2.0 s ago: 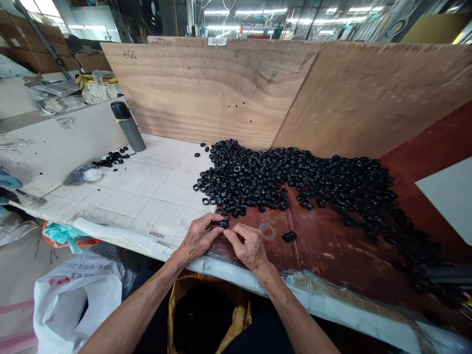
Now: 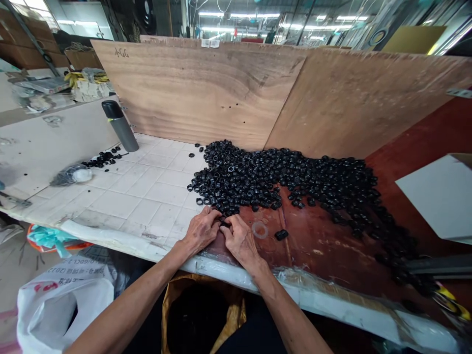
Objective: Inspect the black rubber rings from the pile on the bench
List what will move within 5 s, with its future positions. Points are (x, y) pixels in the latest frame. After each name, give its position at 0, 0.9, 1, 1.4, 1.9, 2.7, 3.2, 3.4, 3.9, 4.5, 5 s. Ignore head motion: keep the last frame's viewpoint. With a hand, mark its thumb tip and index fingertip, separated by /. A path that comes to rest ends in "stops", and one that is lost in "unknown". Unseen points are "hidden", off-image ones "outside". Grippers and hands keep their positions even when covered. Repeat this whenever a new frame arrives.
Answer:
black rubber ring: (223, 221) (226, 218) (225, 220) (227, 218) (227, 220) (228, 219) (225, 218) (228, 217) (227, 218) (209, 271) hidden
oblong black rubber piece: (281, 235) (281, 235) (281, 235) (281, 235) (281, 235) (281, 235) (281, 235) (281, 235) (281, 235) (281, 235) (247, 217)
left hand: (217, 221)/(224, 215) (226, 222)/(227, 216) (227, 223)/(227, 217) (226, 223)/(227, 216) (229, 226)/(229, 218) (227, 224)/(229, 217) (227, 223)/(228, 216) (228, 222)/(228, 216) (227, 222)/(228, 217) (209, 272)/(216, 271) (211, 212)/(210, 195)
right hand: (226, 226)/(224, 225) (230, 223)/(229, 219) (230, 223)/(227, 218) (230, 222)/(228, 220) (231, 222)/(230, 222) (234, 219)/(231, 230) (230, 221)/(229, 223) (232, 220)/(229, 225) (230, 221)/(228, 219) (239, 250)/(242, 250) (250, 224)/(247, 206)

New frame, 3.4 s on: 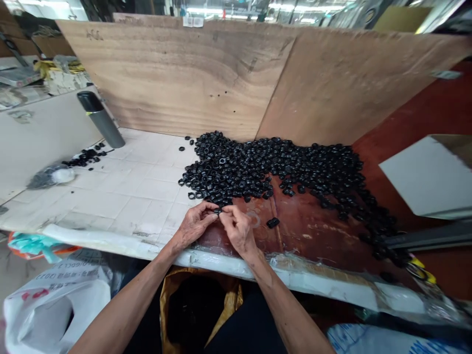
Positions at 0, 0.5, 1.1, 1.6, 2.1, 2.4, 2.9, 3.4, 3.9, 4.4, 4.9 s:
black rubber ring: (218, 210) (217, 211) (201, 265) hidden hidden hidden hidden hidden hidden hidden hidden
oblong black rubber piece: (273, 222) (273, 222) (273, 222) (238, 208) hidden hidden hidden hidden hidden hidden hidden
black rubber ring: hidden hidden hidden hidden (216, 228) (213, 226) (214, 215) (209, 215) (208, 216) (207, 220) (206, 216)
left hand: (218, 216)/(218, 209) (218, 215)/(218, 210) (201, 266)/(208, 264) (202, 206)/(200, 190) (208, 229)/(205, 219) (200, 222)/(202, 214) (205, 222)/(205, 216) stops
right hand: (222, 213)/(220, 217) (221, 214)/(218, 212) (231, 241)/(234, 241) (242, 216)/(237, 198) (230, 220)/(228, 218) (214, 232)/(214, 226) (223, 213)/(219, 208) (216, 215)/(214, 210) (212, 217)/(212, 213) (213, 217)/(214, 227) (212, 218)/(205, 213)

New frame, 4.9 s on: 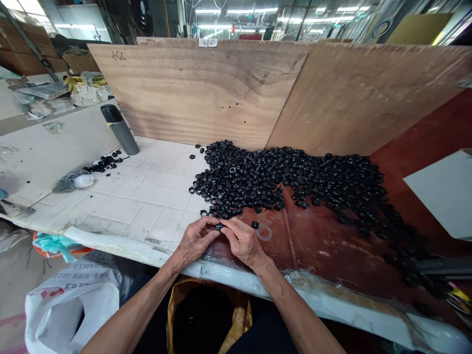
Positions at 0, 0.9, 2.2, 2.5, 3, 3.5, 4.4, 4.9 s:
black rubber ring: (219, 226) (220, 227) (218, 224) (217, 225) (212, 275) hidden hidden hidden
black rubber ring: hidden hidden hidden hidden (243, 236) (243, 236) (208, 233) (208, 234)
left hand: (220, 231)/(221, 225) (218, 231)/(220, 224) (217, 228)/(218, 221) (218, 230)/(220, 223) (211, 280)/(217, 275) (199, 286)/(203, 274) (208, 237)/(212, 225) (209, 241)/(210, 232)
right hand: (225, 229)/(218, 223) (224, 229)/(221, 222) (219, 233)/(223, 241) (224, 229)/(221, 228) (217, 284)/(211, 276) (236, 268)/(234, 263) (214, 236)/(212, 228) (213, 237)/(211, 234)

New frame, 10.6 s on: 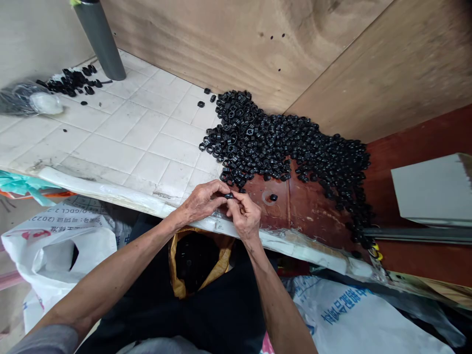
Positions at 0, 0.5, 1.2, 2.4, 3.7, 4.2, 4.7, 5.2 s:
left hand: (227, 199)/(230, 196) (226, 199)/(228, 195) (226, 188)/(230, 179) (234, 197)/(240, 190) (232, 197)/(241, 191) (231, 197)/(239, 192) (222, 187)/(219, 183) (221, 185)/(227, 180)
right hand: (232, 199)/(230, 201) (231, 200)/(230, 196) (246, 197)/(245, 190) (242, 197)/(240, 192) (242, 195)/(236, 204) (239, 197)/(237, 195) (240, 190)/(245, 190) (236, 186)/(237, 184)

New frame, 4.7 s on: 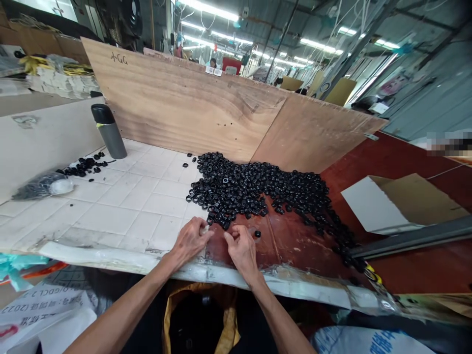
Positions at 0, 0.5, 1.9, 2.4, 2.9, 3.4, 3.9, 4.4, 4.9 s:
left hand: (210, 233)/(207, 230) (210, 231)/(215, 226) (222, 230)/(222, 222) (221, 231)/(223, 224) (222, 230)/(221, 223) (221, 232)/(224, 227) (220, 230)/(223, 224) (222, 233)/(226, 228) (222, 230)/(222, 224)
right hand: (227, 233)/(231, 233) (223, 231)/(224, 228) (225, 228)/(225, 226) (225, 228)/(223, 227) (225, 229)/(224, 226) (226, 227)/(226, 220) (224, 228)/(223, 225) (225, 225)/(219, 234) (226, 227)/(222, 229)

